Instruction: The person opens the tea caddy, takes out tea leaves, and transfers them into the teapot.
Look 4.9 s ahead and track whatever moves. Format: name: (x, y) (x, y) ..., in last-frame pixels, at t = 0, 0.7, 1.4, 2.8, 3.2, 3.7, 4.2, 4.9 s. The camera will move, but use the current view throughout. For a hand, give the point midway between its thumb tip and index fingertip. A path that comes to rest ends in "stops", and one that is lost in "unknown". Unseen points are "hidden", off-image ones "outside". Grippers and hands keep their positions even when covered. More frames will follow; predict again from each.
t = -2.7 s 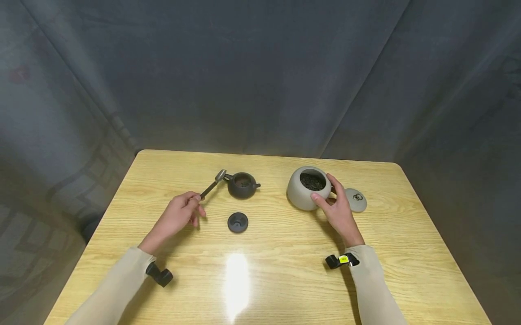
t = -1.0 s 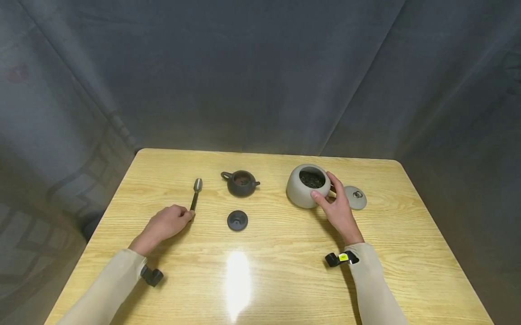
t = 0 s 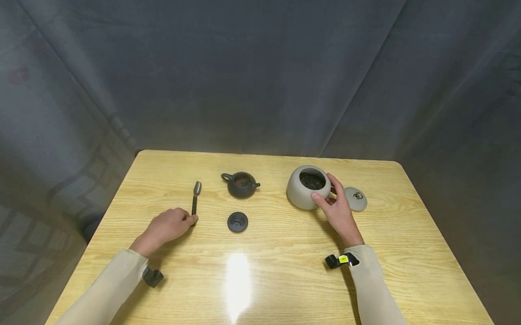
left hand: (192, 227) (194, 226) (198, 226) (216, 224) (221, 221) (234, 222) (238, 224) (242, 223)
right hand: (325, 184) (325, 184) (326, 184) (313, 216) (301, 216) (287, 208) (273, 200) (261, 186)

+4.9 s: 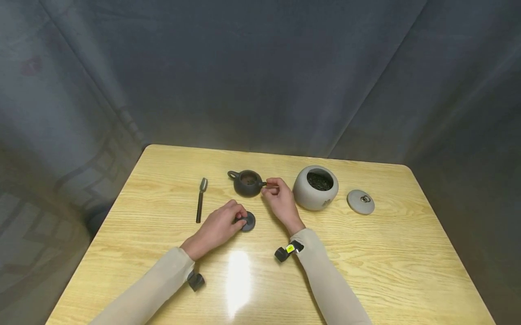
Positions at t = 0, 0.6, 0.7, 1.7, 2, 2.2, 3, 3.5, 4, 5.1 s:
small dark teapot lid: (246, 221) (240, 207) (240, 205) (250, 179) stops
left hand: (248, 222) (240, 207) (240, 205) (250, 175) (250, 176) (250, 177) (253, 185) (261, 196) (267, 205) (301, 186)
right hand: (267, 185) (263, 185) (263, 185) (262, 186) (262, 186) (263, 187) (271, 196) (282, 209) (301, 218) (354, 210)

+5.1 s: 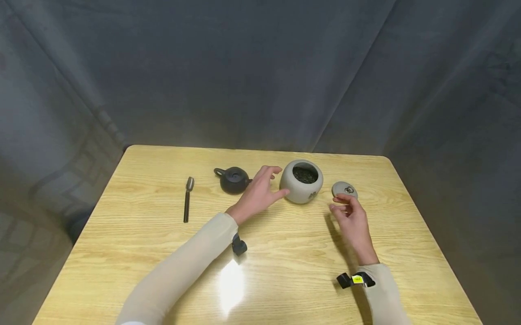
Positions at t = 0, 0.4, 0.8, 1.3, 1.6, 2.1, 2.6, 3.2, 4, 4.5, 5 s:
grey tea caddy lid with metal ring: (344, 190) (344, 190) (344, 190) (343, 191) (342, 192) (342, 192) (342, 192) (343, 179) (309, 172) (305, 173) (302, 172)
left hand: (288, 181) (297, 177) (303, 175) stops
right hand: (339, 201) (351, 194) (354, 192) (356, 191) (356, 191) (355, 191) (354, 194) (355, 178) (319, 168) (315, 168) (312, 167)

